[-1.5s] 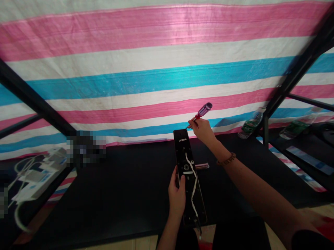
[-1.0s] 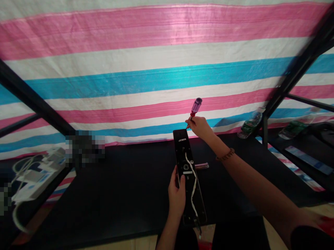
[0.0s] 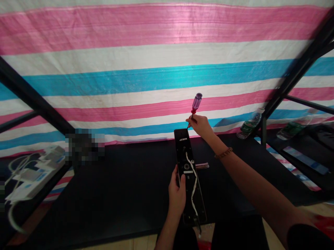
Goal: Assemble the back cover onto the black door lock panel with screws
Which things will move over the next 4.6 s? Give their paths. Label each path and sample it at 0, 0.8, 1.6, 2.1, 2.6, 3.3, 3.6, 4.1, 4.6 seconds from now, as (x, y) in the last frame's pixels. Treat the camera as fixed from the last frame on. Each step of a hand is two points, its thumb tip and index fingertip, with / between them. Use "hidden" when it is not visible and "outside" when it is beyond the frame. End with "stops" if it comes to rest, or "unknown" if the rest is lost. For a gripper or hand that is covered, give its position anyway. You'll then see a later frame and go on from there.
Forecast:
screwdriver with purple and red handle: (194, 112) (197, 114) (190, 111) (188, 113) (192, 114) (195, 115) (192, 113) (214, 126) (256, 189)
left hand: (183, 173)/(178, 165) (183, 173)/(178, 165) (184, 173)/(178, 165) (184, 174)/(178, 165) (183, 175)/(178, 166) (183, 175)/(178, 166) (183, 175)/(178, 166) (178, 177)/(175, 167) (161, 175)/(162, 169)
right hand: (186, 120)/(188, 123) (187, 121)/(189, 125) (184, 120)/(186, 123) (183, 121)/(185, 124) (184, 119)/(186, 123) (185, 120)/(187, 123) (186, 120)/(188, 124) (199, 125)/(200, 128) (238, 176)/(234, 178)

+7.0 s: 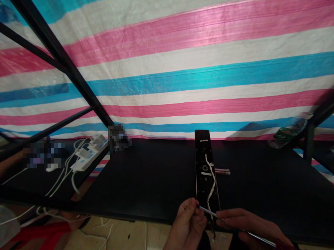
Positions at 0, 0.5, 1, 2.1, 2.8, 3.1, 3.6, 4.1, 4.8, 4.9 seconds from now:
screwdriver with purple and red handle: (258, 237) (253, 225) (249, 215) (227, 159) (196, 153) (205, 152) (198, 149) (204, 148) stops
small black screw: (198, 206) (195, 201) (203, 211) hidden hidden hidden hidden hidden hidden hidden
left hand: (196, 199)/(194, 205) (191, 194)/(189, 202) (196, 212)/(199, 211) (203, 187)/(196, 173) (204, 190)/(196, 174) (204, 192)/(195, 175) stops

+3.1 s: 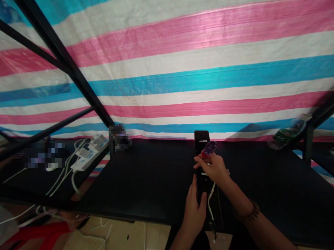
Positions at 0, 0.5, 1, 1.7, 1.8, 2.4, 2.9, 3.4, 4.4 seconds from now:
screwdriver with purple and red handle: (206, 153) (198, 150) (204, 149) (206, 152) (204, 150) (204, 151) (205, 150) (206, 152) (244, 184)
left hand: (204, 193)/(195, 176) (204, 193)/(196, 177) (204, 193)/(196, 177) (202, 193)/(195, 178) (202, 193)/(195, 177) (202, 192)/(196, 176) (204, 193)/(200, 177) (206, 194)/(202, 177) (198, 161)/(198, 160)
right hand: (195, 158)/(197, 158) (195, 158)/(195, 156) (198, 158)/(196, 155) (196, 157)/(199, 157) (195, 158)/(197, 155) (199, 159)/(196, 159) (195, 157)/(199, 160) (195, 158)/(197, 159) (215, 162)/(211, 166)

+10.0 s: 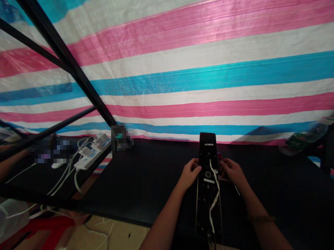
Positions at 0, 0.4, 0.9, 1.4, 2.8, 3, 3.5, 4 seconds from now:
screwdriver with purple and red handle: (222, 160) (222, 160) (225, 158) (243, 145) (212, 161) (218, 161) (217, 162) (214, 160)
left hand: (202, 167)/(202, 164) (201, 167)/(202, 163) (201, 166)/(202, 163) (202, 167)/(202, 162) (201, 168)/(200, 155) stops
right hand: (219, 161)/(220, 166) (218, 161)/(220, 166) (222, 158)/(224, 166) (233, 150)/(233, 155) (205, 164)/(201, 166) (209, 163)/(205, 164) stops

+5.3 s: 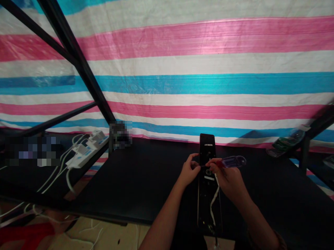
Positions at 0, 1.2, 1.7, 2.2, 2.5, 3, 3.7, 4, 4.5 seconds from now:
screwdriver with purple and red handle: (220, 164) (221, 162) (218, 162) (220, 164) (205, 159) (212, 157) (213, 153) (210, 155) (219, 154)
left hand: (201, 168)/(200, 155) (201, 167)/(199, 156) (200, 168)/(199, 156) (201, 168)/(199, 156) (201, 166)/(197, 152) (203, 166)/(204, 165) (204, 167)/(203, 160) stops
right hand: (212, 164)/(207, 166) (212, 163)/(208, 165) (210, 164)/(205, 166) (211, 166)/(205, 166) (201, 162)/(200, 161) (204, 160)/(203, 159) (208, 159)/(201, 154) (205, 159)/(201, 161) (211, 159)/(206, 158)

